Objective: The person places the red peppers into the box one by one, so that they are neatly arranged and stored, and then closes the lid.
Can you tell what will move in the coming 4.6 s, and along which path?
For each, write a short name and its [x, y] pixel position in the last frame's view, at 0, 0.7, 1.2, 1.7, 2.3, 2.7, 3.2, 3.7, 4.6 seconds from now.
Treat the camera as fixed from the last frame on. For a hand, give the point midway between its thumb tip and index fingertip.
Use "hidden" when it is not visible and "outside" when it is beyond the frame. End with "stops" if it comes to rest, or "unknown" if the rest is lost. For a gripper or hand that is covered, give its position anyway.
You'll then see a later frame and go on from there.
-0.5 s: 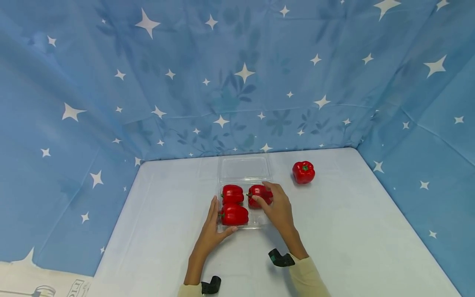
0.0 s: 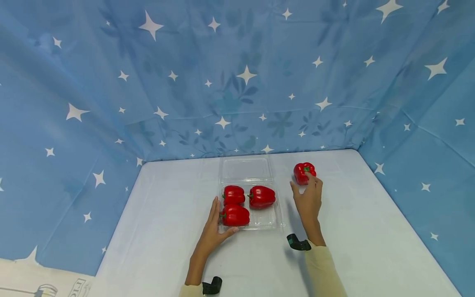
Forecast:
red bell pepper: [304, 173] [305, 172] [304, 172] [304, 171] [300, 175] [295, 179] [284, 191] [274, 202] [266, 212]
right hand: [302, 179] [311, 174] [309, 175] [309, 174] [306, 175] [302, 179] [290, 192] [279, 202] [267, 214]

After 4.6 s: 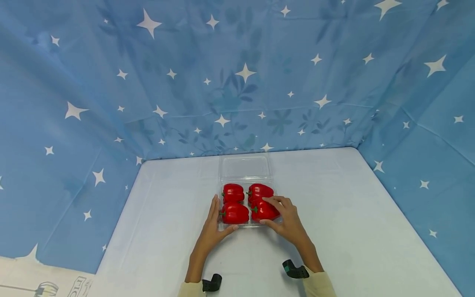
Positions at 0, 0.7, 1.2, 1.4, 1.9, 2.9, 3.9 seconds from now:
right hand: [266, 212] [264, 213] [265, 213] [266, 212] [264, 210] [279, 198] [281, 171]

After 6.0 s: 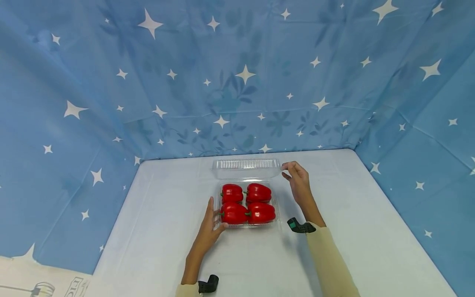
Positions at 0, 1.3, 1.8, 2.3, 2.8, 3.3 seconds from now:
clear plastic hinged box lid: [246, 168] [248, 202] stops
right hand: [289, 167] [287, 215] [287, 216] [283, 225] [285, 223] [279, 201]

